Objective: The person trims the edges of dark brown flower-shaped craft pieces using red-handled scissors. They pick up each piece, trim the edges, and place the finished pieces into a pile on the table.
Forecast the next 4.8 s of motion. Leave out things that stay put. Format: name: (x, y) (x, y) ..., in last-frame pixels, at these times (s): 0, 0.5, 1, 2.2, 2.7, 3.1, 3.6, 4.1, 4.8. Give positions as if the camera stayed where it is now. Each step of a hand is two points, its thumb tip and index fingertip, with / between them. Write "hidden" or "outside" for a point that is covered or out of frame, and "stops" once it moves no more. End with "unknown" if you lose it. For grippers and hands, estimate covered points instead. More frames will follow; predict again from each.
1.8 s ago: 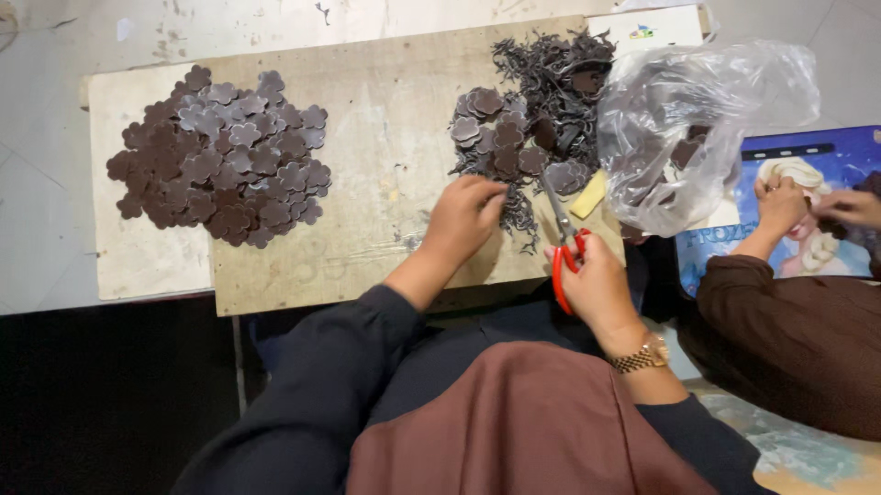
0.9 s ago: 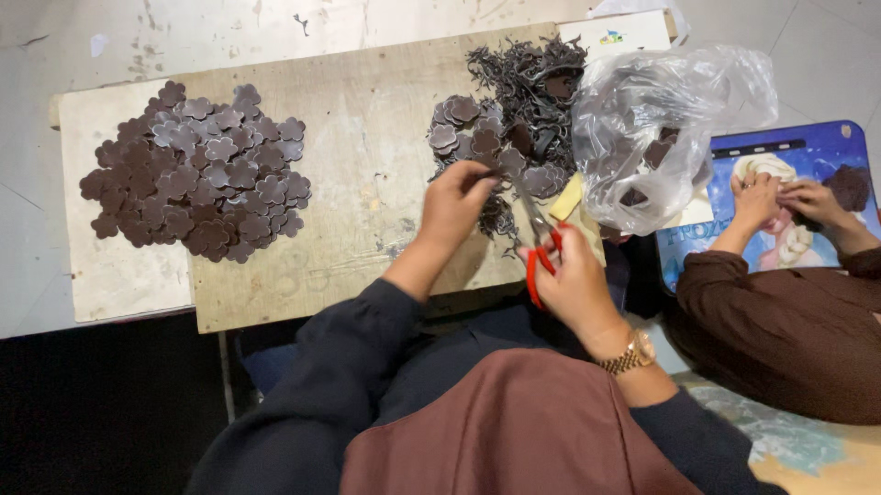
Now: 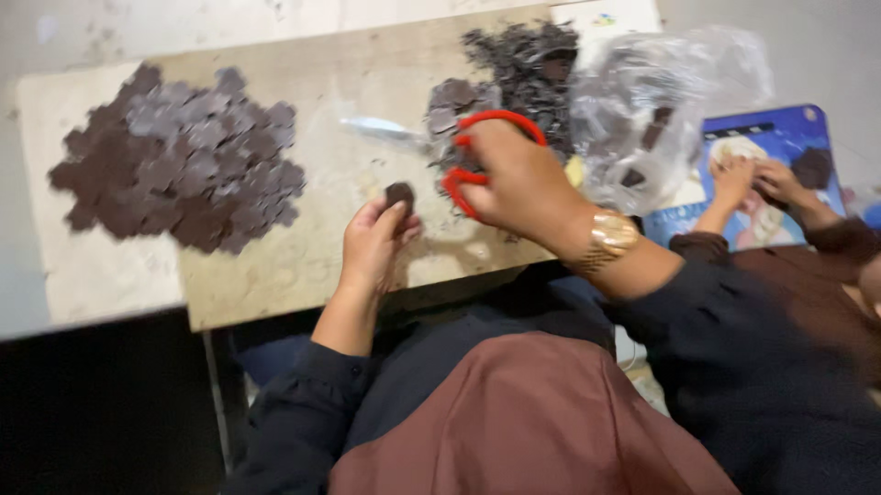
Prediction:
red-handled scissors: (438, 148) (541, 151) (568, 159) (546, 170) (494, 253) (492, 252) stops
dark brown flower-shaped piece: (399, 198) (453, 186) (461, 216) (458, 196) (446, 187) (452, 185) stops
left hand: (403, 201)/(405, 196) (451, 200)/(445, 182) (438, 217)/(431, 199) (445, 209)/(439, 206) (440, 203)/(426, 191) (449, 203)/(429, 186) (452, 205)/(434, 183) (458, 202)/(431, 171) (460, 200)/(426, 171)
right hand: (459, 182)/(468, 146) (531, 169)/(503, 193) (491, 213)/(509, 193) (505, 218)/(511, 198) (499, 286)/(461, 259) (495, 286)/(463, 269) (495, 265)/(465, 273) stops

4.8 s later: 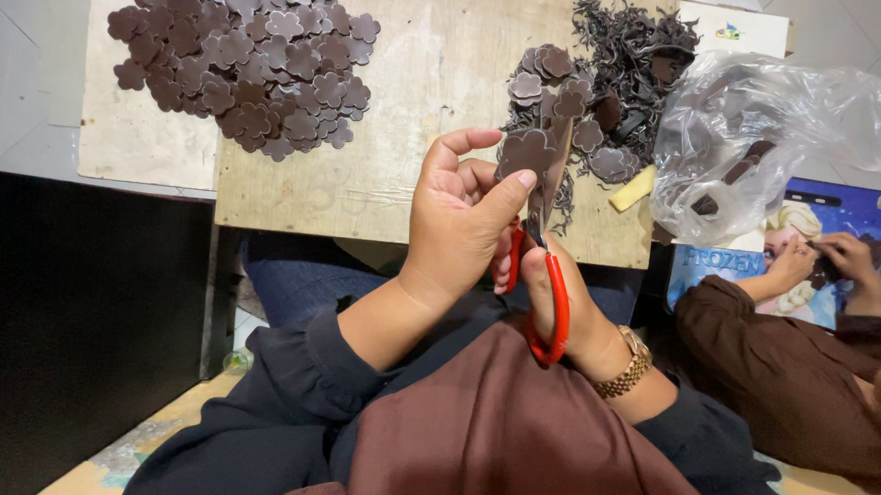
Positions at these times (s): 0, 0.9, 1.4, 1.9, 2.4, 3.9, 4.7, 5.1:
dark brown flower-shaped piece: (524, 157) (521, 162) (519, 167) (516, 166) (522, 187) (538, 203) (501, 182) (484, 172)
left hand: (524, 177)/(495, 137) (517, 183)/(490, 134) (516, 188)/(493, 135) (516, 183)/(501, 144) (526, 199)/(516, 196) (536, 208)/(519, 220) (511, 188)/(511, 180) (495, 181)/(497, 176)
right hand: (537, 256)/(500, 255) (533, 257)/(507, 267) (535, 267)/(503, 259) (532, 260)/(507, 267) (549, 282)/(491, 257) (552, 258)/(518, 280) (527, 255)/(503, 250) (527, 273)/(497, 263)

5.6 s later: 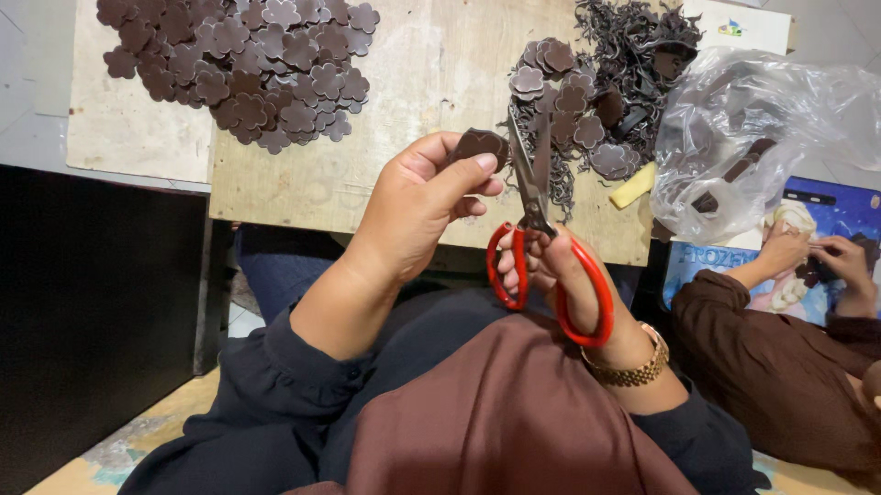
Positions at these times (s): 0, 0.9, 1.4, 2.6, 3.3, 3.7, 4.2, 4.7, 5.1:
red-handled scissors: (535, 220) (529, 233) (525, 232) (524, 230) (526, 237) (527, 238) (527, 242) stops
dark brown flower-shaped piece: (480, 151) (490, 168) (487, 169) (488, 162) (496, 171) stops
left hand: (486, 161)/(491, 158) (502, 178)/(492, 177) (500, 179)/(491, 176) (499, 177)/(492, 170) (507, 183)/(497, 179) (509, 185)/(497, 182) (499, 187)/(491, 169) (495, 183)/(481, 163) (493, 184)/(477, 159)
right hand: (561, 238)/(505, 241) (546, 267)/(502, 253) (537, 261)/(499, 255) (533, 261)/(495, 248) (536, 273)/(490, 242) (537, 266)/(496, 257) (537, 270)/(502, 271) (531, 265)/(505, 276) (529, 267)/(501, 276)

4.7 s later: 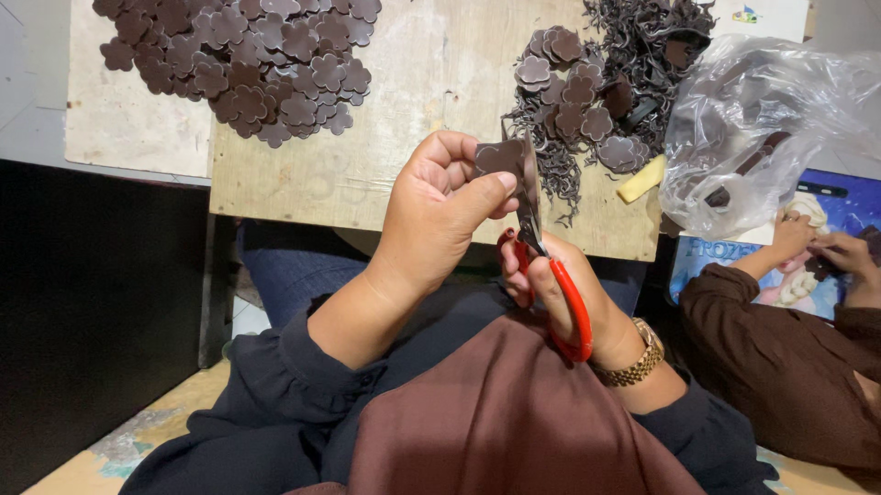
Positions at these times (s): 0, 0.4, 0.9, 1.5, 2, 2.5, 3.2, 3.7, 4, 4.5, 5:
red-handled scissors: (531, 238) (528, 240) (526, 243) (525, 241) (517, 237) (511, 236) (509, 233) (509, 230) (510, 230) (517, 233) (524, 243)
dark brown flower-shaped piece: (501, 162) (497, 166) (497, 171) (502, 176) (491, 178) (484, 179) (481, 176) (481, 175) (482, 174) (492, 178) (501, 191)
left hand: (501, 177)/(487, 156) (499, 178)/(482, 152) (498, 188)/(481, 151) (503, 192)/(488, 160) (496, 181)/(486, 170) (487, 183)/(479, 171) (488, 182)/(484, 177) (490, 182)/(486, 176) (490, 180)/(488, 178) (496, 182)/(492, 179) (503, 197)/(492, 203)
right hand: (538, 261)/(511, 272) (536, 263)/(506, 272) (537, 267)/(498, 267) (536, 272)/(491, 262) (526, 270)/(490, 261) (516, 267)/(484, 264) (507, 265)/(476, 238) (507, 260)/(479, 247) (507, 259)/(479, 246) (525, 266)/(477, 226) (527, 290)/(486, 228)

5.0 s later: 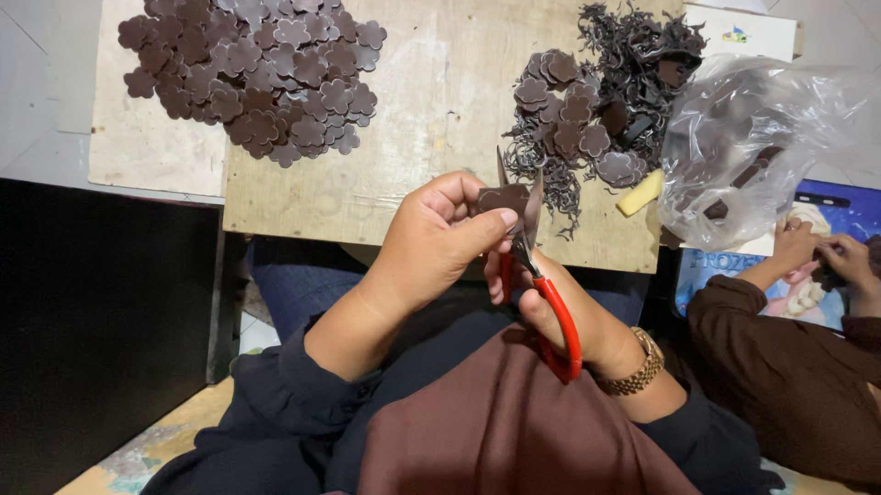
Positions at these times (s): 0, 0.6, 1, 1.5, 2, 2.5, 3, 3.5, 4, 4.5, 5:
dark brown flower-shaped piece: (502, 208) (501, 205) (488, 207) (502, 214) (503, 218) (499, 213) (505, 223) (507, 227) (510, 224) (508, 222) (498, 219)
right hand: (530, 304)/(489, 243) (538, 297)/(488, 255) (522, 298)/(478, 256) (533, 302)/(483, 246) (532, 294)/(482, 272) (522, 286)/(481, 269) (534, 300)/(482, 265) (542, 300)/(482, 271) (547, 283)/(483, 265) (544, 275)/(495, 272) (535, 275)/(506, 286)

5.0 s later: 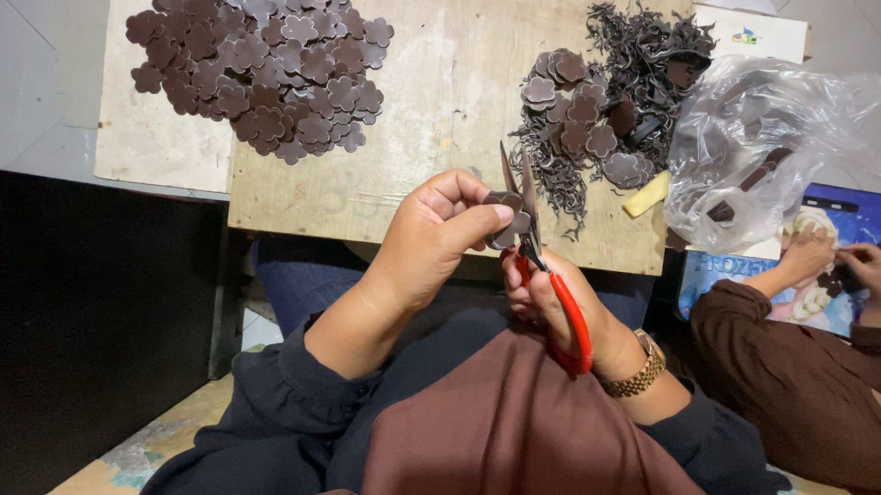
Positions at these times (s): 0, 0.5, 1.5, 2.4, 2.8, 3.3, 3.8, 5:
red-handled scissors: (533, 252) (527, 254) (520, 259) (520, 257) (521, 245) (520, 237) (520, 245) (521, 255)
dark brown flower-shaped piece: (505, 219) (492, 214) (479, 209) (479, 209) (483, 192) (484, 187) (486, 193) (482, 196)
left hand: (498, 211)/(493, 209) (491, 204)/(487, 203) (494, 213)/(486, 195) (492, 215)/(481, 197) (493, 204)/(485, 198) (489, 193)/(499, 194) (491, 198)/(500, 198) (487, 204)/(493, 206)
right hand: (542, 276)/(512, 286) (532, 279)/(513, 292) (536, 288)/(498, 293) (526, 279)/(508, 298) (524, 268)/(505, 284) (526, 261)/(508, 281) (528, 269)/(501, 282) (526, 278)/(508, 295)

